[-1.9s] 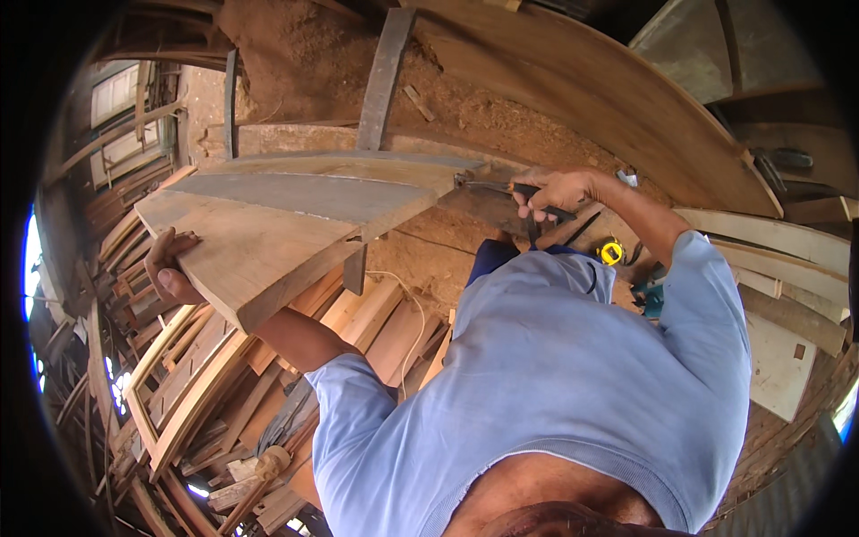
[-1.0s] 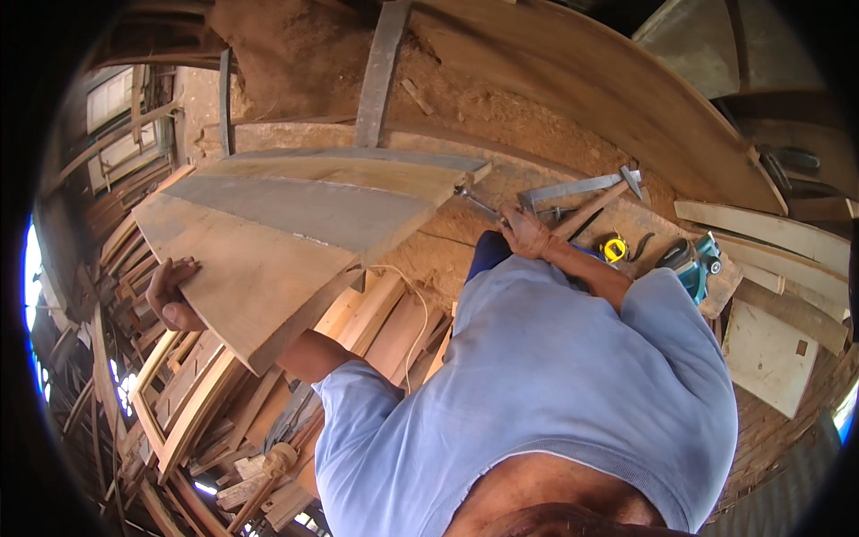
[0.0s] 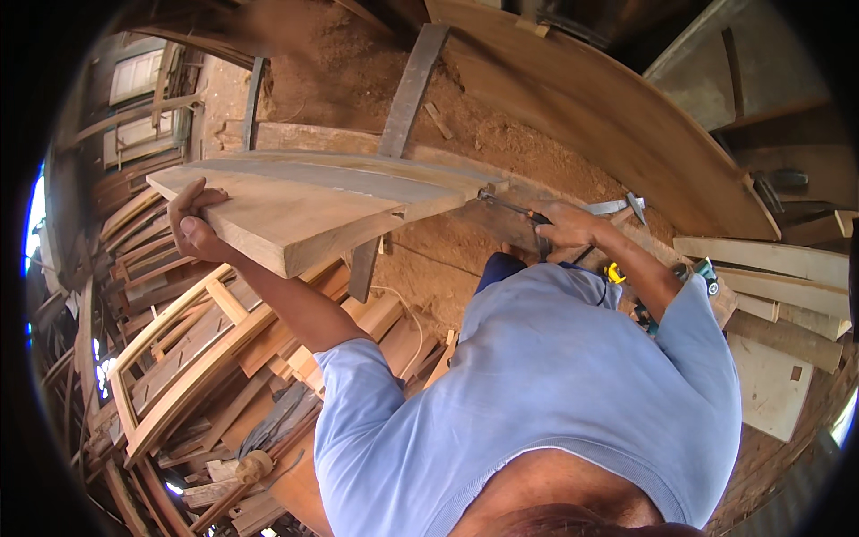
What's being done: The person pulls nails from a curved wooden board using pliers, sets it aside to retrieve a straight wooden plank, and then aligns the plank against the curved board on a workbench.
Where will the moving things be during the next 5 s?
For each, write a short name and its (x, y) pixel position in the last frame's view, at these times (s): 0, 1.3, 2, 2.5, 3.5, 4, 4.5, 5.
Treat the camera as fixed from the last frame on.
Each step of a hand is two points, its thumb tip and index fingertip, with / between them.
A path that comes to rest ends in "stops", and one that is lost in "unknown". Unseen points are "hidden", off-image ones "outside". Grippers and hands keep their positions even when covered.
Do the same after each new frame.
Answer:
right hand: (541, 232)/(527, 215) (509, 226)/(516, 221) (535, 228)/(527, 219) (537, 212)/(525, 211) (512, 238)/(518, 227) (538, 221)/(520, 215) (532, 224)/(524, 223) (537, 217)/(528, 214)

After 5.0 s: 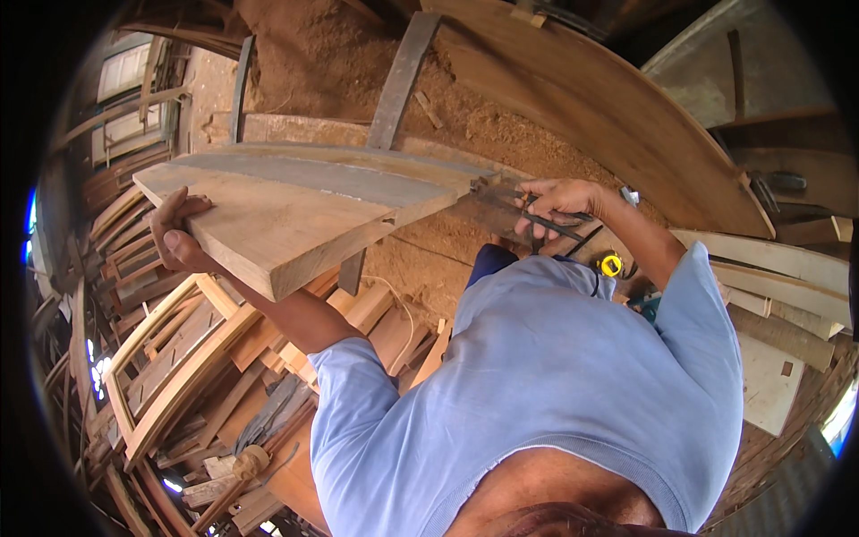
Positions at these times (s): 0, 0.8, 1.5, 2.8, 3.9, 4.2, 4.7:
long black pliers: (518, 207) (515, 211) (515, 210) (525, 230) (547, 240) (519, 213) (524, 204)
right hand: (529, 212)/(520, 208) (520, 227)/(515, 217) (530, 219)/(514, 211) (546, 246)/(548, 242) (549, 254)/(532, 233) (544, 236)/(520, 225) (540, 215)/(524, 211)

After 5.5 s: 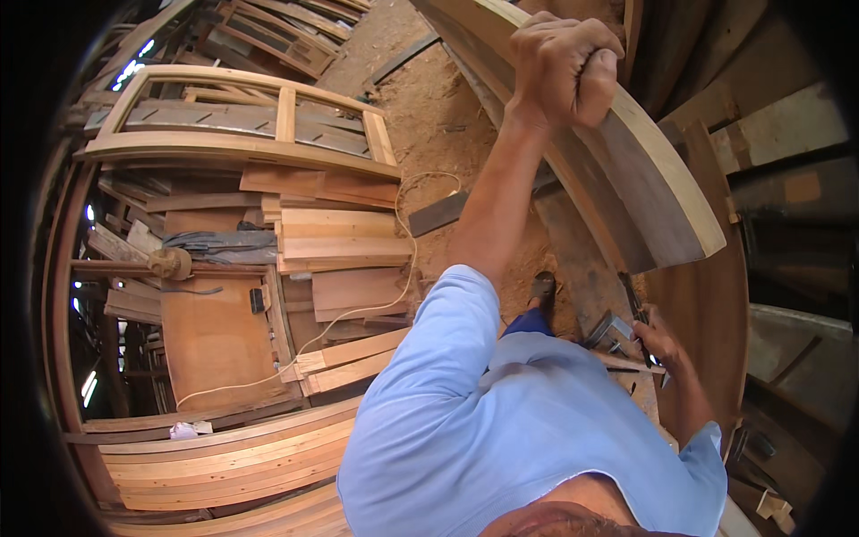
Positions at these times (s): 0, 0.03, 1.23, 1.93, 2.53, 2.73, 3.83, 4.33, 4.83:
wide wooden panel with grey stripe: (591, 141) (587, 140) (601, 149) (590, 132) (519, 73) (526, 84) (576, 166) (574, 169) (560, 164)
long black pliers: (636, 309) (636, 311) (607, 305) (637, 312) (654, 318) (648, 314) (627, 311) stops
left hand: (608, 58)/(615, 56) (606, 59)/(612, 58) (571, 40)/(587, 30) (639, 55)/(641, 54) (677, 77)/(665, 82) (652, 63)/(649, 67) (542, 54)/(568, 45) (533, 54)/(554, 48) (546, 62)/(558, 53)
right hand: (633, 325)/(635, 320) (631, 324)/(634, 325) (600, 318)/(605, 319) (631, 329)/(643, 345) (653, 329)/(653, 335) (661, 331)/(656, 305) (621, 342)/(620, 330) (628, 341)/(631, 331) (619, 336)/(624, 326)

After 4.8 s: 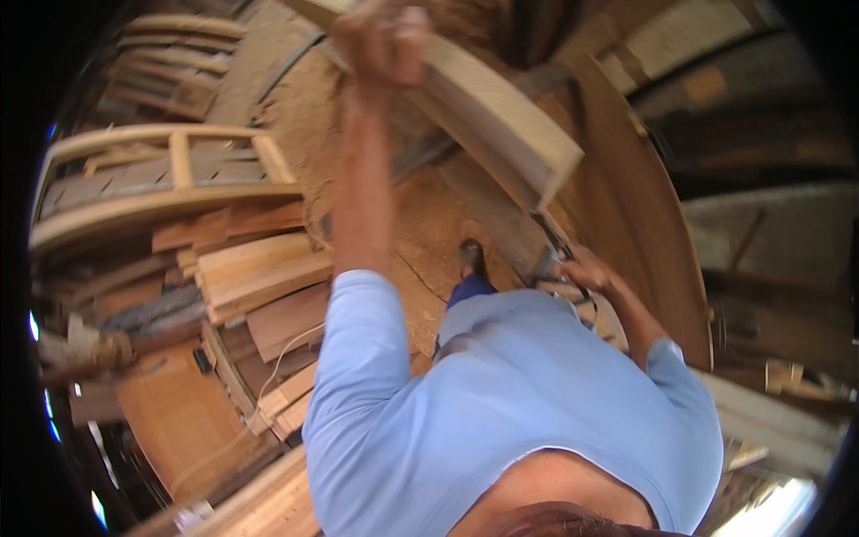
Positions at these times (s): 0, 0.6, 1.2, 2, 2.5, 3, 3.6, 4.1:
wide wooden panel with grey stripe: (456, 101) (366, 63) (395, 56) (494, 91) (485, 97) (479, 97) (416, 90) (485, 93)
long black pliers: (558, 242) (574, 241) (597, 239) (563, 258) (558, 248) (562, 246) (582, 247) (559, 262)
left hand: (426, 8)/outside (477, 11)/(481, 11) (568, 12)/(545, 20) outside outside (420, 7)/outside (474, 0)/(475, 4) (431, 2)/outside
right hand: (562, 271)/(563, 261) (571, 252)/(579, 264) (597, 253)/(605, 263) (568, 283)/(562, 273) (564, 271)/(562, 268) (564, 271)/(574, 287) (586, 266)/(596, 279) (555, 276)/(556, 284)

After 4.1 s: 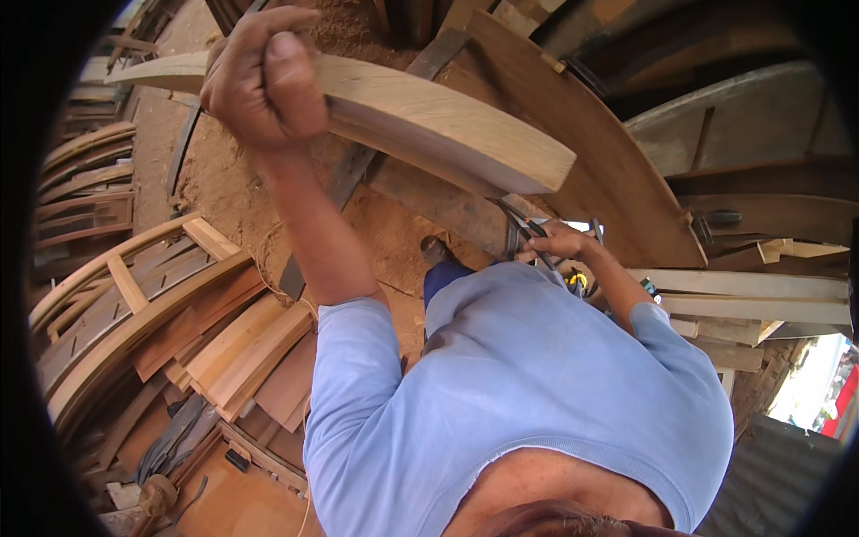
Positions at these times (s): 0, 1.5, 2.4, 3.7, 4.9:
wide wooden panel with grey stripe: (389, 118) (283, 155) (373, 127) (379, 141) (359, 122)
long black pliers: (526, 228) (548, 209) (552, 219) (619, 254) hidden
left hand: (282, 41)/(311, 11) (315, 35)/(310, 41) (285, 47)/(316, 21) (216, 57)/(241, 24) (268, 47)/(294, 24)
right hand: (529, 244)/(532, 250) (555, 225)/(567, 230) (567, 244)/(579, 249) (603, 265)/(606, 272) (502, 215)/(523, 146)

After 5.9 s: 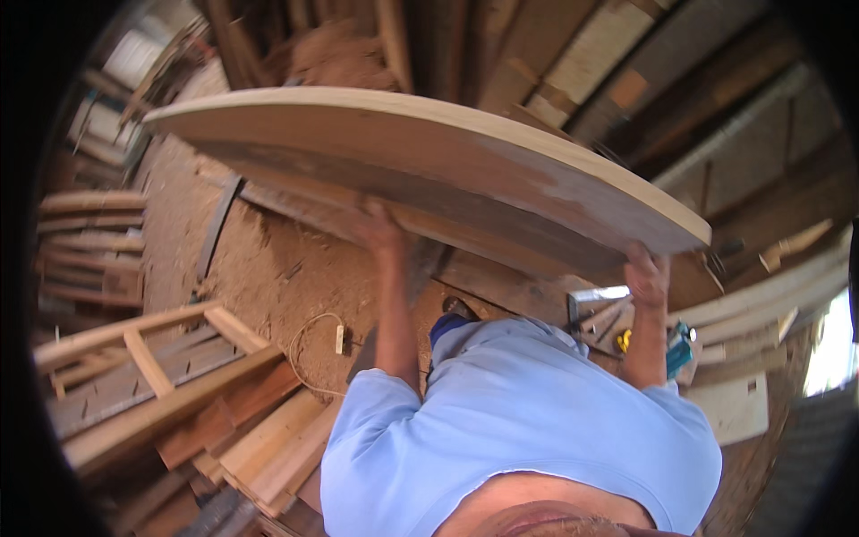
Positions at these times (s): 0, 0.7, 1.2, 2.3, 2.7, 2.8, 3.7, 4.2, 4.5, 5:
wide wooden panel with grey stripe: (436, 181) (497, 233) (517, 205) (537, 197) (531, 209) (523, 207) (506, 182) (519, 193) (532, 212) (558, 219)
left hand: (373, 202)/(353, 198) (381, 126)/(381, 101) (402, 109)/(404, 83) (454, 65)/(456, 65) (414, 96)/(424, 80) (408, 105)/(423, 84) (549, 215)/(501, 184) (522, 214)/(462, 165) (542, 171)/(504, 119) (532, 171)/(497, 147)
right hand: (627, 244)/(633, 214) (624, 239)/(610, 240) (578, 290)/(574, 282) (596, 246)/(588, 222) (615, 258)/(600, 242) (613, 256)/(598, 245) (617, 217)/(612, 200) (605, 235)/(596, 211) (601, 251)/(584, 249) (568, 250)/(561, 256)

